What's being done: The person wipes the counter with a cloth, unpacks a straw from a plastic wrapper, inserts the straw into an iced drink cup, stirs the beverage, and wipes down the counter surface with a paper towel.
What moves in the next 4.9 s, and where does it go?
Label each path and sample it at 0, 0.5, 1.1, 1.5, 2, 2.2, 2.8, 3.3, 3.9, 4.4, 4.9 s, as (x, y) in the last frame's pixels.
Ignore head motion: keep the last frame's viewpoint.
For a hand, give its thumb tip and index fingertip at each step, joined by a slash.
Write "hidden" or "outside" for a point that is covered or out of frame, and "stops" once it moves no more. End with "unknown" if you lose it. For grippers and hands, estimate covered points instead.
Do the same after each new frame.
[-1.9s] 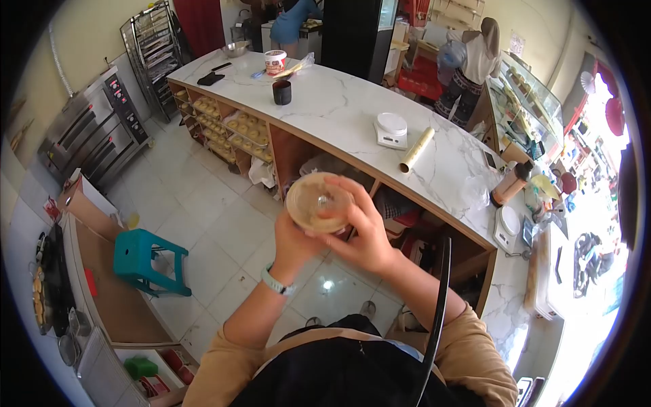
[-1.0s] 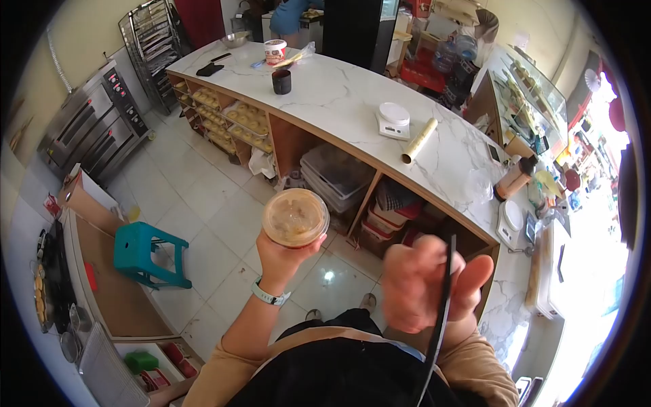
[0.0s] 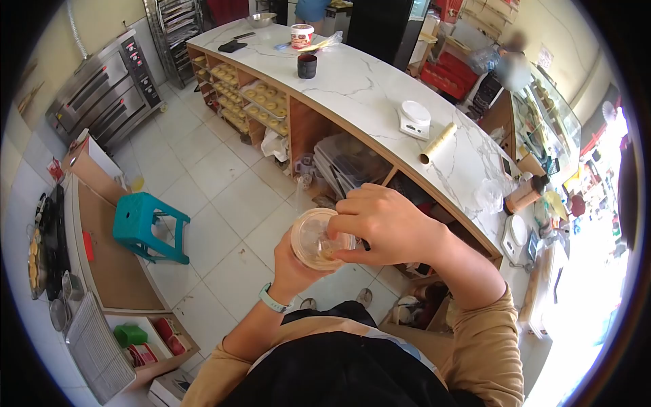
lidded plastic cup of iced drink: (319, 239) (319, 239) (313, 242) (317, 247) (323, 253) (335, 249) (431, 268) (535, 222) (574, 203) (551, 275) (540, 286)
black straw: (362, 242) (356, 225) (393, 228) (373, 250) (332, 288) (356, 237) (422, 309) (519, 265) (566, 220) (546, 287) (538, 296)
clear straw wrapper: (300, 193) (301, 194) (296, 195) (301, 198) (308, 201) (327, 202) (399, 208) (492, 216) (527, 215) (514, 190) hidden
left hand: (343, 263)/(321, 220) (342, 265)/(320, 220) (339, 268)/(315, 223) (344, 272)/(322, 228) (346, 276)/(326, 232) (353, 272)/(337, 230) (390, 288)/(386, 249) (480, 261)/(487, 246) (526, 239)/(524, 233) (517, 207)/(517, 180) (486, 191)/(485, 184)
right hand: (339, 254)/(341, 235) (338, 231)/(340, 216) (419, 191)/(407, 196) (360, 247)/(365, 232) (340, 282)/(334, 276) (357, 241)/(358, 233) (424, 352)/(431, 331) (523, 289)/(532, 276) (528, 244)/(549, 232) (529, 283)/(545, 293) (524, 291)/(536, 306)

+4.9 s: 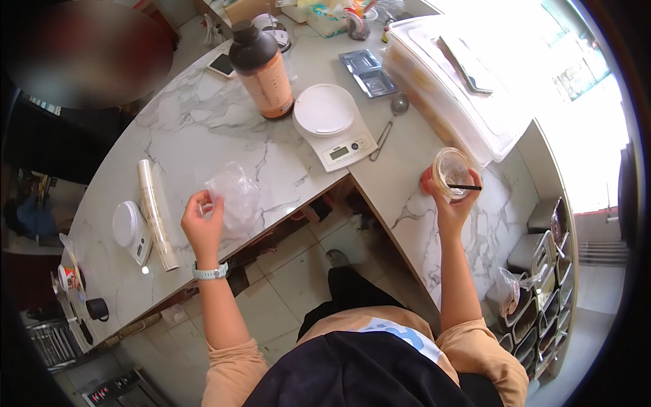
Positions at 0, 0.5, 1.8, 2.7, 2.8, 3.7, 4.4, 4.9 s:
crumpled clear plastic bag: (234, 196) (210, 283) hidden hidden hidden (219, 354) (225, 348) (224, 352)
white paper towel: hidden hidden hidden hidden hidden outside outside (190, 100)
left hand: (219, 200)/(209, 195) (204, 294)/(193, 298) (213, 308)/(208, 310) (216, 303)/(212, 305) (215, 305)/(212, 307) (212, 355)/(210, 355) (222, 350)/(219, 350) (219, 357)/(215, 356)
right hand: (432, 185)/(472, 172) (258, 271)/(243, 245) outside outside outside outside outside (177, 62)/(164, 56)

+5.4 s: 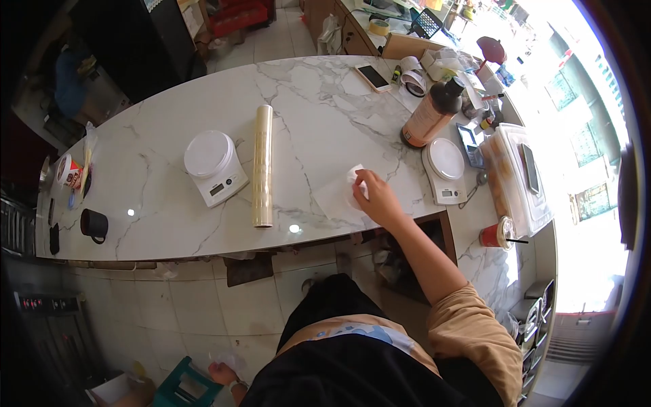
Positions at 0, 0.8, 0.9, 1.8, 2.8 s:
lidded plastic cup of iced drink: (498, 234) (498, 234) (498, 234) (498, 234) (531, 293)
black straw: (517, 241) (517, 241) (517, 241) (517, 241) (553, 303)
crumpled clear plastic bag: (225, 359) (234, 356) (231, 351) (250, 323) (293, 301)
white paper towel: (344, 193) (354, 205) (403, 184) (482, 261) (548, 253)
left hand: (220, 365)/(214, 363) (226, 359)/(220, 357) (224, 355)/(218, 352) (242, 323)/(238, 317) (285, 300)/(282, 294)
right hand: (355, 190)/(354, 176) (359, 218)/(364, 197) (394, 196)/(402, 180) (469, 272)/(483, 259) (536, 284)/(553, 260)

